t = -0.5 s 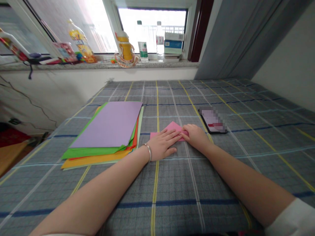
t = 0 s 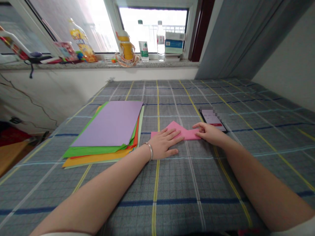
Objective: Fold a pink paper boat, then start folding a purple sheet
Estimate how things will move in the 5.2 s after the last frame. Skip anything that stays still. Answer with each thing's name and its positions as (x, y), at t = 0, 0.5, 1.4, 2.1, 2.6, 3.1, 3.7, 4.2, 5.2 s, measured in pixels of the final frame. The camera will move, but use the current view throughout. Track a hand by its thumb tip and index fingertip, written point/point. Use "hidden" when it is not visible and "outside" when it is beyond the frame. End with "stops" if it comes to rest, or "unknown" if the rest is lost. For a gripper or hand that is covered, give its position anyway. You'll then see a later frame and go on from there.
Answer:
right hand: (196, 133)/(193, 129) (195, 133)/(192, 129) (191, 138)/(187, 121) (202, 138)/(191, 120) (189, 134)/(182, 122) (186, 138)/(179, 126) (186, 137)/(179, 125) (186, 138)/(179, 125) (187, 138)/(186, 120)

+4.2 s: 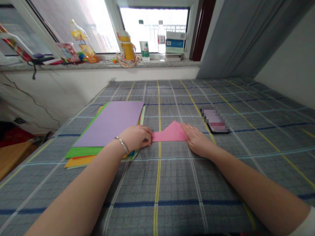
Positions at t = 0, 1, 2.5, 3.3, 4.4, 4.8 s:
pink folded paper: (175, 133) (176, 131) (178, 129) (178, 131) (178, 126) (176, 131)
left hand: (149, 142)/(149, 145) (159, 140)/(156, 133) (164, 125)/(162, 127) (178, 135)/(176, 135) (165, 128)/(163, 130) (175, 136)/(173, 137)
right hand: (188, 138)/(181, 126) (189, 138)/(187, 120) (191, 134)/(185, 118) (182, 135)/(180, 136) (199, 126)/(197, 124) (181, 138)/(179, 137)

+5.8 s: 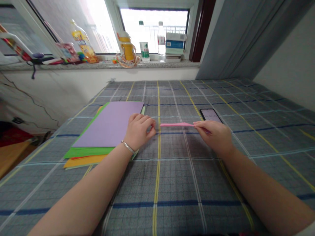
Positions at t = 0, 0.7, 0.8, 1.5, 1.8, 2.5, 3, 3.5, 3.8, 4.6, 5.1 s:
pink folded paper: (181, 125) (179, 124) (181, 123) (186, 135) (184, 135) (180, 136) (179, 135) (181, 133) (181, 132) (182, 131) (183, 131)
left hand: (153, 127)/(153, 128) (162, 128)/(159, 125) (162, 127)/(158, 127) (168, 143)/(170, 144) (173, 147)/(171, 142) (166, 139)/(168, 134) (165, 145)/(169, 140) (164, 149)/(168, 145) (164, 148)/(166, 148) (165, 146)/(171, 135) (169, 151)/(173, 148)
right hand: (197, 127)/(194, 126) (193, 131)/(189, 120) (195, 129)/(192, 116) (198, 127)/(196, 127) (197, 130)/(195, 131) (183, 146)/(182, 142) (180, 148)/(175, 146) (174, 151)/(175, 150) (171, 146)/(174, 147) (174, 141)/(174, 143) (174, 142)/(175, 144)

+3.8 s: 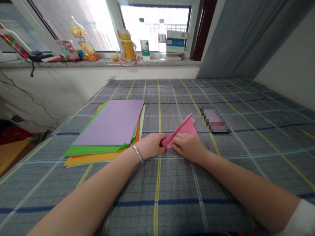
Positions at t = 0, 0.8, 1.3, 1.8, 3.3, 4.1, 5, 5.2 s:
left hand: (165, 147)/(167, 147) (166, 145)/(172, 134) (170, 150)/(174, 147) (168, 152)/(170, 150) (162, 150)/(168, 151) (169, 152)/(170, 149) (176, 150)/(182, 143) (177, 148)/(181, 141)
right hand: (172, 145)/(175, 146) (175, 140)/(175, 142) (175, 141)/(176, 143) (177, 147)/(175, 149) (185, 148)/(180, 151) (188, 138)/(185, 133) (194, 130)/(192, 124) (193, 128)/(194, 119)

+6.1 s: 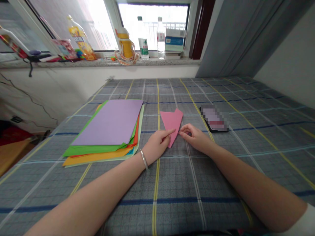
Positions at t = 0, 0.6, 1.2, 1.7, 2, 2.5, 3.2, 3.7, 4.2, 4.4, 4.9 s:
pink folded paper: (172, 123) (175, 118) (166, 130) (165, 130) (165, 129) stops
left hand: (170, 137)/(176, 131) (172, 143)/(181, 135) (175, 146)/(180, 141) (172, 145)/(178, 144) (172, 143)/(179, 141) (172, 143)/(178, 141) (169, 144)/(176, 145) (172, 146)/(180, 143) (176, 152)/(181, 142) stops
right hand: (180, 133)/(180, 132) (183, 128)/(184, 129) (181, 134)/(177, 134) (187, 140)/(186, 139) (193, 145)/(184, 142) (184, 142)/(186, 143) (181, 142)/(188, 142) (182, 139)/(187, 141) (186, 135)/(184, 135) (186, 138)/(182, 133) (183, 139)/(179, 129)

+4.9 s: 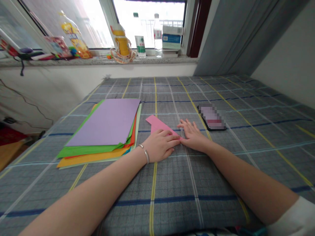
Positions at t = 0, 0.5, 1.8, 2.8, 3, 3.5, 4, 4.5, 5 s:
pink folded paper: (160, 127) (161, 127) (163, 128) (156, 126) (165, 139) (177, 148) (168, 134) (165, 132) (164, 131)
left hand: (175, 149)/(180, 142) (173, 149)/(180, 143) (169, 145)/(171, 136) (163, 130)/(157, 115) (167, 141)/(174, 134) (170, 156)/(184, 145) (172, 145)/(176, 134) (170, 141)/(171, 130) (169, 141)/(173, 128)
right hand: (180, 138)/(177, 128) (182, 139)/(179, 126) (181, 140)/(179, 133) (179, 134)/(181, 134) (183, 131)/(182, 132) (182, 132)/(173, 126) (184, 133)/(174, 128) (187, 144)/(175, 135) (181, 144)/(174, 135)

